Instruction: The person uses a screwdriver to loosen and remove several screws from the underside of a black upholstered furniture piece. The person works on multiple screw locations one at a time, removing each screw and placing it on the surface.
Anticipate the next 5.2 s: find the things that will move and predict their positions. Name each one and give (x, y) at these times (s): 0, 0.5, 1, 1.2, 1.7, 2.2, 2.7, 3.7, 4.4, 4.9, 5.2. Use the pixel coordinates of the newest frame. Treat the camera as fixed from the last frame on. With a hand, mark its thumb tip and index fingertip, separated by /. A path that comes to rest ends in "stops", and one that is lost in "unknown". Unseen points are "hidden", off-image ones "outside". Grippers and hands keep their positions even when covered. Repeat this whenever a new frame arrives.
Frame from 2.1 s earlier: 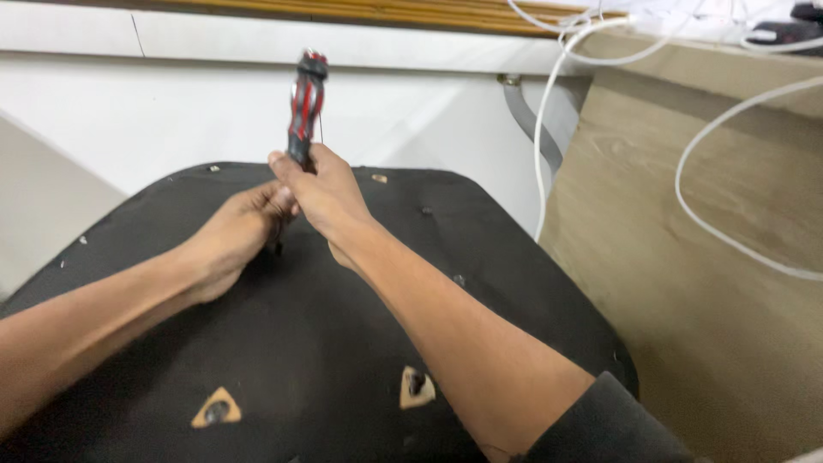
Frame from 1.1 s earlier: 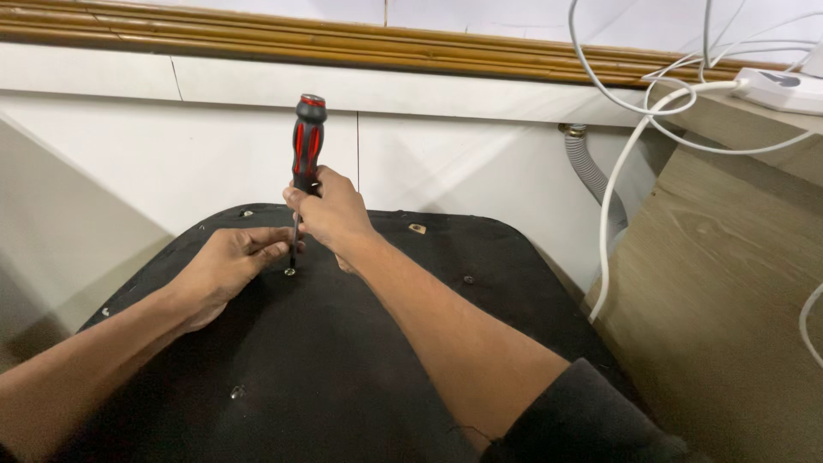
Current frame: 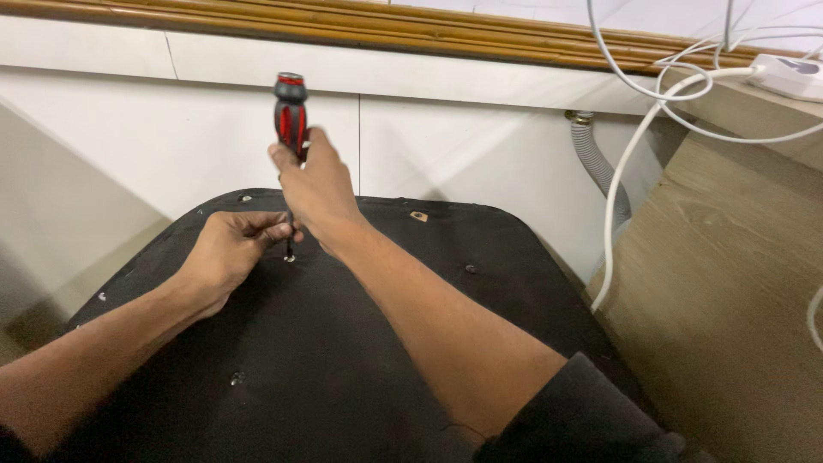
red and black screwdriver: (292, 157) (290, 160) (280, 162) (286, 162) (290, 164) (295, 165) (275, 163) (292, 161) (305, 159) (289, 157) (307, 161)
left hand: (287, 232)/(297, 228) (290, 237)/(299, 233) (291, 233)/(290, 232) (293, 239)/(294, 236) (293, 244)/(293, 241) (290, 245)/(285, 241) (295, 242)/(299, 240) (292, 241)/(286, 238) (288, 229)/(293, 229) (292, 230)/(295, 229) (298, 230)/(298, 223)
right hand: (274, 154)/(283, 156) (281, 122)/(272, 155) (281, 155)/(281, 148) (261, 167)/(276, 169) (279, 174)/(290, 161) (285, 174)/(288, 171) (253, 181)/(267, 188) (276, 171)/(287, 173) (279, 161)/(301, 162) (279, 165)/(288, 156) (278, 157)/(297, 162)

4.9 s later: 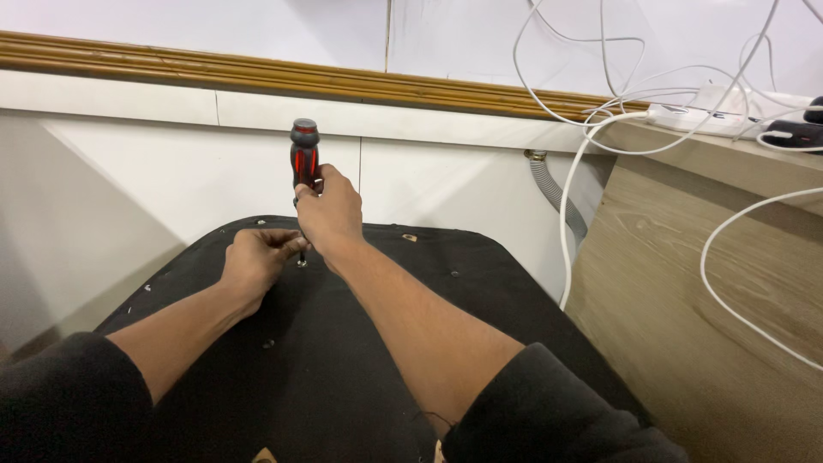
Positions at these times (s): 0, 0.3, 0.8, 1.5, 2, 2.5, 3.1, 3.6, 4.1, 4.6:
left hand: (303, 246)/(304, 246) (309, 245)/(307, 241) (311, 247)/(314, 243) (305, 251)/(302, 247) (308, 250)/(307, 247) (297, 252)/(301, 250) (299, 248)/(302, 247) (298, 256)/(288, 258) (300, 257)/(286, 256) (299, 261)/(286, 264)
right hand: (300, 190)/(305, 184) (300, 184)/(312, 189) (307, 183)/(319, 175) (300, 181)/(323, 171) (300, 183)/(320, 166) (294, 173)/(304, 171) (285, 181)/(292, 172) (284, 200)/(294, 191) (287, 192)/(296, 190) (290, 195)/(301, 181)

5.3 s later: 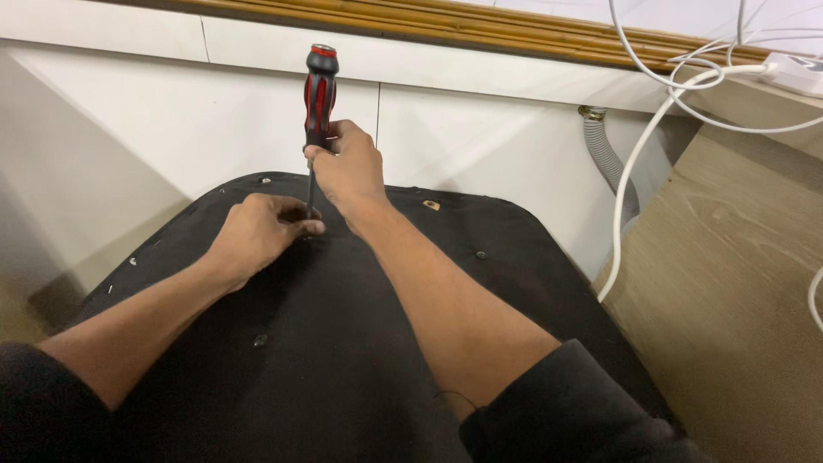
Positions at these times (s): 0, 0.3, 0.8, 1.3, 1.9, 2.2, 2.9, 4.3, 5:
right hand: (305, 144)/(315, 133) (305, 151)/(313, 146) (293, 148)/(309, 154) (300, 148)/(309, 146) (287, 144)/(302, 148) (304, 147)/(301, 140) (304, 144)/(314, 143) (288, 142)/(297, 139) (286, 149)/(295, 148)

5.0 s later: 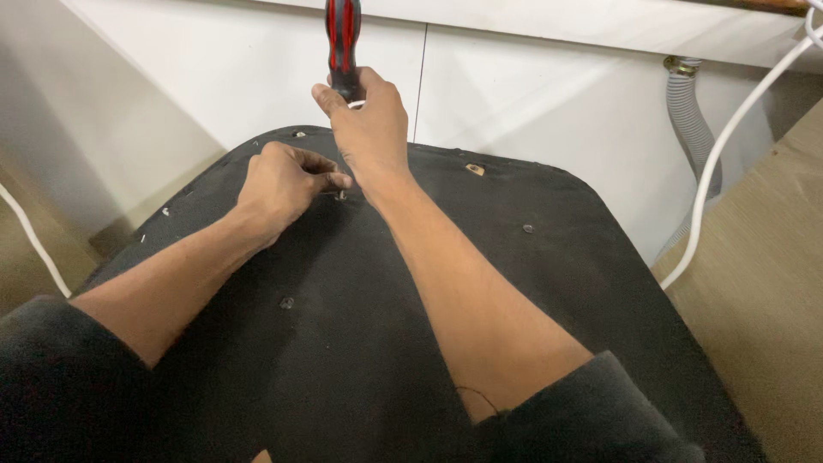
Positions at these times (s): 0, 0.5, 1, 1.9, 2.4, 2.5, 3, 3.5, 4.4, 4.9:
red and black screwdriver: (343, 78) (336, 81) (332, 81) (343, 79) (336, 84) (336, 83) (337, 81) (343, 83) (360, 90) (368, 93)
left hand: (346, 185)/(330, 179) (345, 182)/(333, 179) (345, 176)/(345, 174) (344, 169)/(352, 168) (342, 171)/(342, 172) (340, 172)/(349, 169) (342, 173)/(344, 175) (342, 170)/(341, 173) (343, 176)/(345, 171) (334, 170)/(339, 170)
right hand: (320, 95)/(330, 96) (324, 94)/(328, 90) (334, 91)/(336, 77) (335, 94)/(335, 81) (325, 125)/(334, 114) (329, 122)/(332, 112) (331, 130)/(340, 124) (328, 130)/(338, 127) (343, 135)/(333, 144) (346, 134)/(335, 144)

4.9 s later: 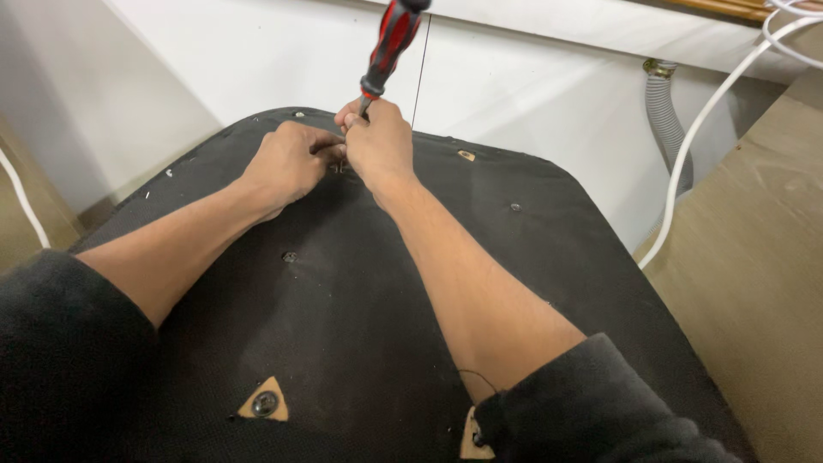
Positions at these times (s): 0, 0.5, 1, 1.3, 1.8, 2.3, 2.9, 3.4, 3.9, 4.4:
red and black screwdriver: (375, 77) (382, 68) (360, 61) (334, 64) (364, 61) (362, 54) (362, 50) (355, 47) (355, 44) (354, 41)
left hand: (337, 152)/(342, 152) (346, 152)/(343, 152) (346, 157)/(339, 156) (345, 150)/(353, 157) (351, 153)/(350, 152) (358, 142)/(364, 138) (351, 140)/(354, 142) (348, 140)/(352, 137) (347, 137)/(355, 135) (348, 133)/(350, 133)
right hand: (351, 116)/(340, 126) (354, 100)/(362, 118) (348, 104)/(355, 99) (335, 105)/(338, 103) (350, 100)/(348, 108) (352, 96)/(350, 102) (350, 87)/(343, 98) (346, 86)/(340, 97) (344, 88)/(344, 102) (343, 87)/(349, 96)

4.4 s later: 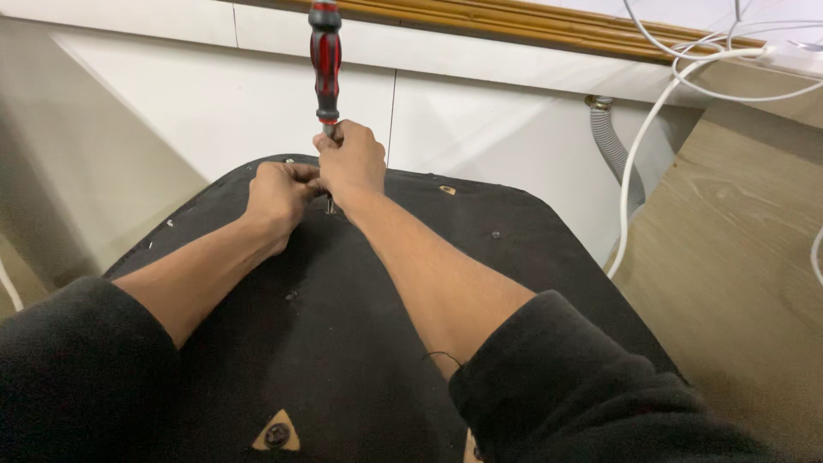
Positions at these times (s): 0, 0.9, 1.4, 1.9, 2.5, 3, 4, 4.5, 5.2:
red and black screwdriver: (327, 103) (332, 107) (342, 113) (316, 111) (330, 109) (338, 110) (346, 111) (344, 108) (334, 108)

